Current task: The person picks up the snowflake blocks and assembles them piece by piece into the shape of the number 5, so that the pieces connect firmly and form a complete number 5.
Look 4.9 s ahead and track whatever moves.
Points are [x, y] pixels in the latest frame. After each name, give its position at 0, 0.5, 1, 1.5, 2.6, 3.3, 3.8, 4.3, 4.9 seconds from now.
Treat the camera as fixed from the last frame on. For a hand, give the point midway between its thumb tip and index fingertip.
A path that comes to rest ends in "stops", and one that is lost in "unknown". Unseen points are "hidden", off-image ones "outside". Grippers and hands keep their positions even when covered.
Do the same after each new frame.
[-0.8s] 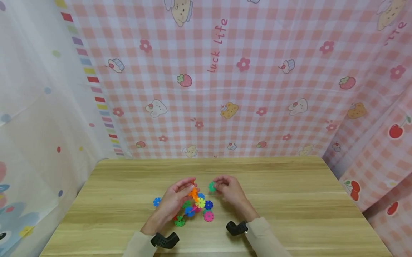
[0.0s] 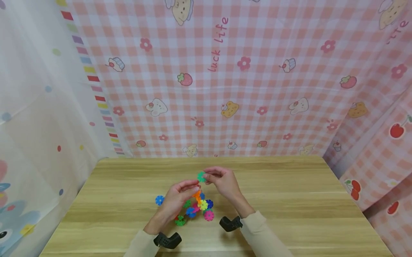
multicolored snowflake block chain: [203, 205] [203, 205] [204, 206] [203, 205] [205, 205] [203, 204] [201, 201] [188, 194] [181, 193]
teal green snowflake block: [202, 176] [201, 178] [201, 179] [200, 180] [197, 180] [195, 179] [190, 178] [175, 174] [168, 172]
left hand: [198, 182] [199, 182] [200, 183] [200, 183] [198, 180] [195, 179] [190, 177] [176, 174] [170, 173]
right hand: [203, 171] [201, 173] [200, 174] [200, 176] [197, 175] [199, 172] [204, 177] [192, 191] [186, 198]

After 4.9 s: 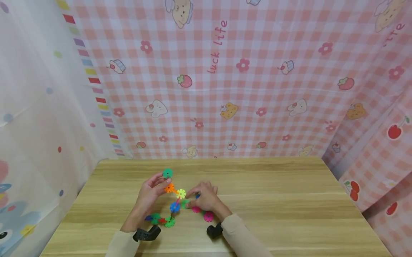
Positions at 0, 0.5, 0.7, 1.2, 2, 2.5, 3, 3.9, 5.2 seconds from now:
multicolored snowflake block chain: [181, 193] [181, 194] [181, 195] [185, 197] [193, 204] [196, 210] [197, 213] [198, 212] [200, 211]
teal green snowflake block: [167, 173] [168, 174] [168, 174] [174, 175] [183, 180] [187, 184] [190, 186] stops
light green snowflake block: [185, 204] [188, 203] [189, 204] [191, 199] [200, 187] [201, 181] [200, 181] [197, 182] [195, 180]
left hand: [170, 174] [170, 174] [171, 174] [175, 175] [184, 180] [186, 181] [189, 183] stops
right hand: [185, 199] [187, 200] [187, 200] [190, 198] [201, 181] [201, 176] [200, 177] [198, 176] [195, 176]

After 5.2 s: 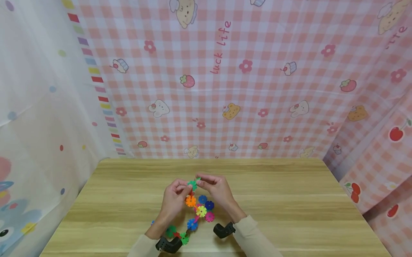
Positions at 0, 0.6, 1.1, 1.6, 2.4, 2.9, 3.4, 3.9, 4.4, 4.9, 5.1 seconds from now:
multicolored snowflake block chain: [202, 211] [201, 210] [201, 210] [199, 209] [195, 207] [194, 207] [194, 207] [194, 207] [194, 208] [196, 211] [198, 213]
teal green snowflake block: [192, 185] [192, 185] [191, 186] [187, 186] [182, 185] [182, 185] [182, 185] [182, 185] [180, 185] [183, 185] [186, 186]
light green snowflake block: [197, 180] [196, 179] [195, 179] [190, 180] [186, 179] [186, 180] [186, 179] [186, 180] [187, 180] [191, 181] [193, 182]
dark blue snowflake block: [209, 206] [209, 206] [209, 206] [209, 206] [209, 206] [209, 205] [209, 205] [211, 201] [209, 191] [204, 177] [203, 177]
left hand: [191, 183] [190, 182] [191, 180] [188, 178] [183, 178] [183, 177] [184, 177] [184, 177] [187, 176] [191, 178] [193, 179]
right hand: [196, 176] [196, 175] [196, 174] [206, 179] [207, 197] [208, 200] [208, 201] [211, 197] [209, 186] [205, 173] [204, 172]

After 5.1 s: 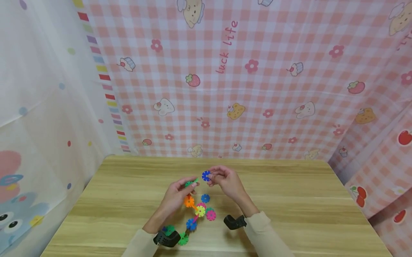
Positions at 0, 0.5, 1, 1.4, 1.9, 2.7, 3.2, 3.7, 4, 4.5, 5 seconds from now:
light green snowflake block: [196, 181] [198, 181] [197, 182] [198, 182] [199, 183] [197, 183] [195, 184] [193, 184] [191, 183] [189, 183] [186, 183]
dark blue snowflake block: [207, 176] [205, 175] [204, 177] [204, 177] [204, 178] [203, 179] [202, 179] [199, 180] [197, 178] [192, 176] [190, 175]
left hand: [196, 178] [198, 179] [198, 180] [199, 180] [199, 181] [198, 180] [198, 178] [197, 176] [195, 176] [190, 174] [187, 173]
right hand: [207, 171] [205, 171] [204, 172] [205, 172] [205, 174] [204, 174] [204, 174] [202, 174] [205, 174] [206, 189] [203, 195]

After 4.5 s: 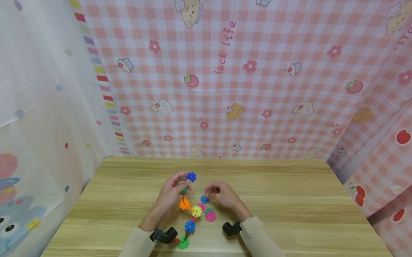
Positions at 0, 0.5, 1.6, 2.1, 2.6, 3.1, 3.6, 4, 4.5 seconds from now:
light blue snowflake block: [205, 199] [205, 199] [208, 197] [208, 193] [206, 182] stops
right hand: [205, 190] [202, 196] [207, 192] [209, 187] [207, 179] [204, 179] stops

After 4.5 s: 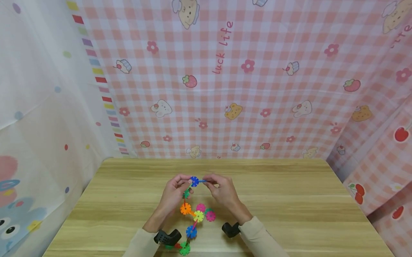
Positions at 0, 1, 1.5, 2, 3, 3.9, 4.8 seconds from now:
teal green snowflake block: [186, 193] [187, 194] [186, 194] [186, 194] [182, 193] [178, 193] [177, 193]
dark blue snowflake block: [194, 181] [195, 182] [194, 182] [194, 182] [186, 178] [182, 177] [181, 177]
light blue snowflake block: [202, 181] [202, 182] [202, 183] [202, 182] [193, 178] [189, 176] [188, 176]
right hand: [202, 179] [201, 181] [201, 179] [201, 178] [202, 181] [198, 204] [200, 204]

